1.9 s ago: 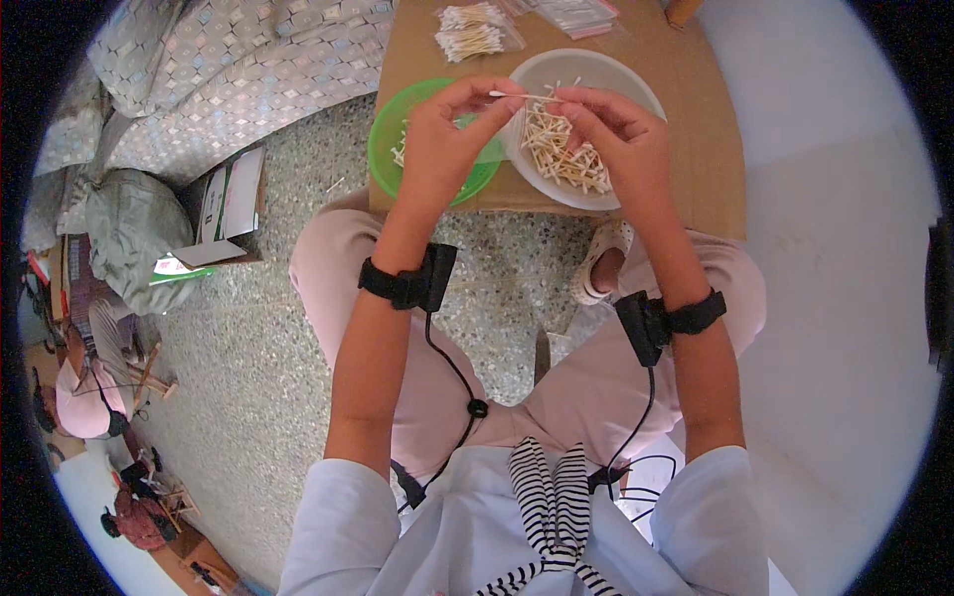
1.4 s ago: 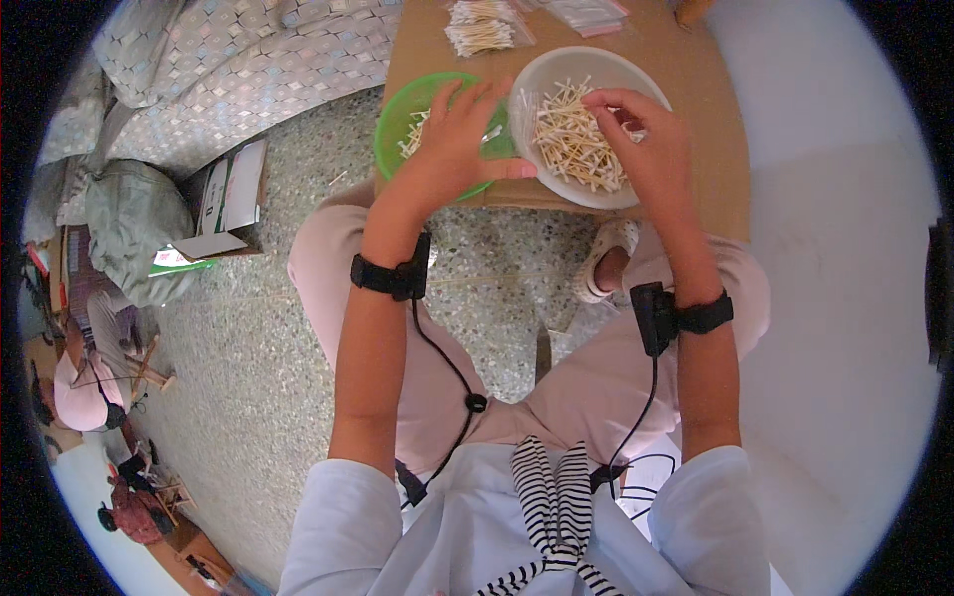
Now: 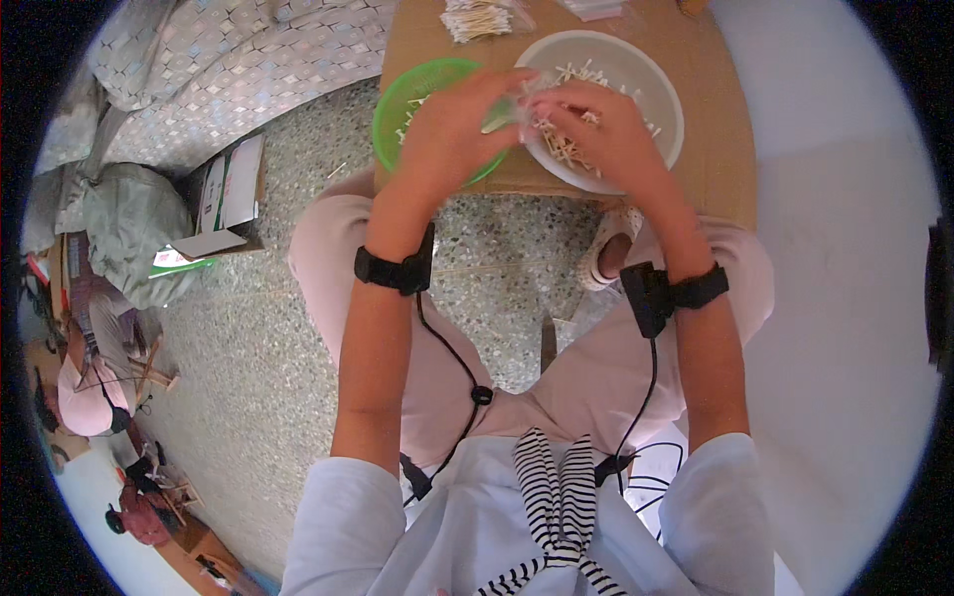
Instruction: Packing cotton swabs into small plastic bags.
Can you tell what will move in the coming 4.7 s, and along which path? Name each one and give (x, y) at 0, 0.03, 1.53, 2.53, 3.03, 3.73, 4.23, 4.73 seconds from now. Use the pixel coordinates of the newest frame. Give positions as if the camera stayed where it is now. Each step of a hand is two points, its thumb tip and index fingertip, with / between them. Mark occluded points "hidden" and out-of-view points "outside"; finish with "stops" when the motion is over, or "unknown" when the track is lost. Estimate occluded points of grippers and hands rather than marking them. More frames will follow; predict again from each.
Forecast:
loose clump of cotton swabs: (572, 134) (572, 134) (593, 64) (581, 89) (593, 84) (594, 92) (578, 133) (578, 133)
left hand: (527, 138)/(527, 78) (524, 138)/(522, 77) (520, 138)/(535, 97) (505, 136)/(524, 105) unknown
right hand: (549, 113)/(541, 97) (557, 106)/(548, 89) (589, 94)/(616, 53) (580, 97)/(597, 81) (591, 83)/(607, 79) (598, 83)/(603, 87) (623, 75)/(628, 58) (642, 52)/(630, 42)

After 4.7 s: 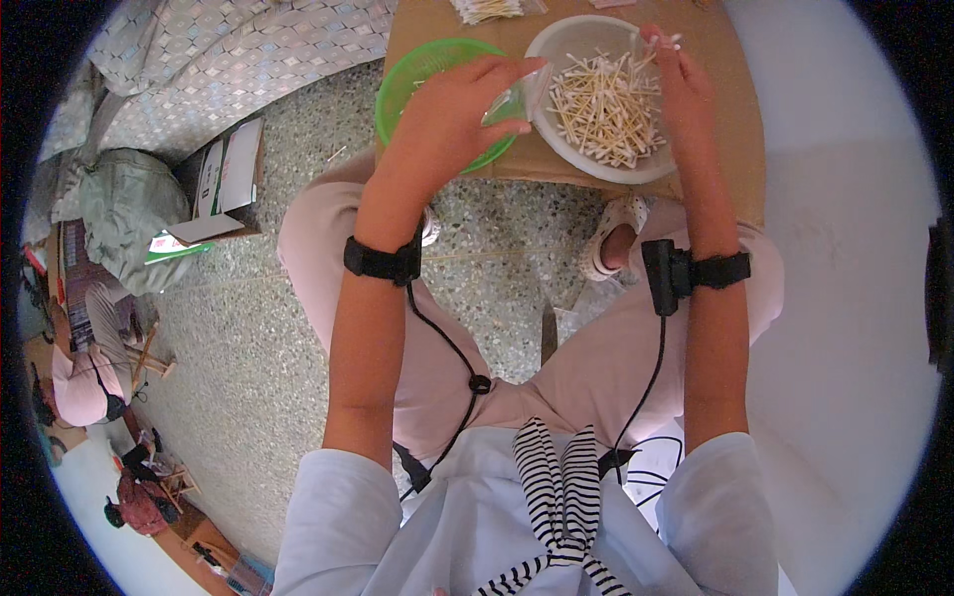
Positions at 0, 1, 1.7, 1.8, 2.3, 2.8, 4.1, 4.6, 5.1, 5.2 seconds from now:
small clear plastic zip bag: (514, 98) (512, 99) (495, 88) (500, 99) (509, 93) (504, 98) (504, 107) (510, 89) (534, 51) (555, 60)
single cotton swab: hidden hidden hidden (568, 93) (551, 82) hidden hidden hidden hidden hidden
left hand: (526, 128)/(540, 73) (527, 68)/(507, 54) (511, 97)/(496, 44) (517, 123)/(509, 62) (533, 129)/(520, 46) (544, 147)/(526, 36) (528, 131)/(509, 70) (524, 115)/(508, 60) (528, 92)/(493, 21) (526, 86)/(500, 31)
right hand: (656, 43)/(644, 32) (580, 71)/(563, 59) (609, 90)/(606, 77) (596, 98)/(592, 84) (586, 76)/(591, 71) (619, 66)/(622, 57) (566, 95)/(567, 89) (553, 86)/(539, 83) (529, 109)/(533, 76) (541, 98)/(537, 77)

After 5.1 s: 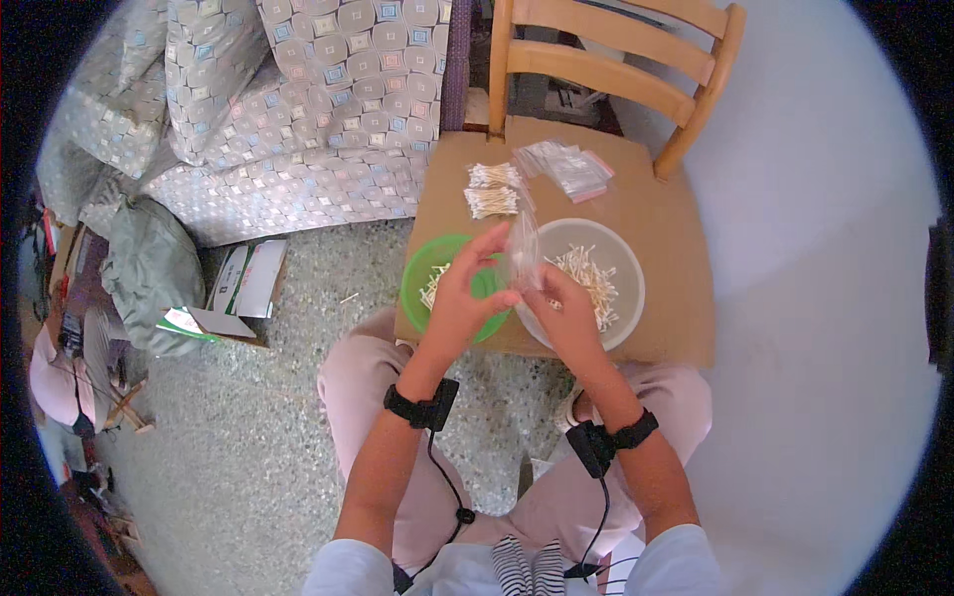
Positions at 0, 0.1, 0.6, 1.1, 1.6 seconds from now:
small clear plastic zip bag: (523, 250) (538, 255) (542, 246) (529, 227) (530, 232)
small aligned bundle of cotton swabs: (553, 301) (552, 297) (544, 274) (535, 274) (532, 276)
left hand: (516, 287)/(496, 226) (515, 282)/(500, 233) (509, 277)/(505, 267) (479, 255)/(477, 247) (478, 251)/(474, 230)
right hand: (516, 295)/(522, 266) (526, 287)/(524, 268) (532, 270)/(530, 257) (537, 259)/(536, 249) (541, 264)/(542, 256)

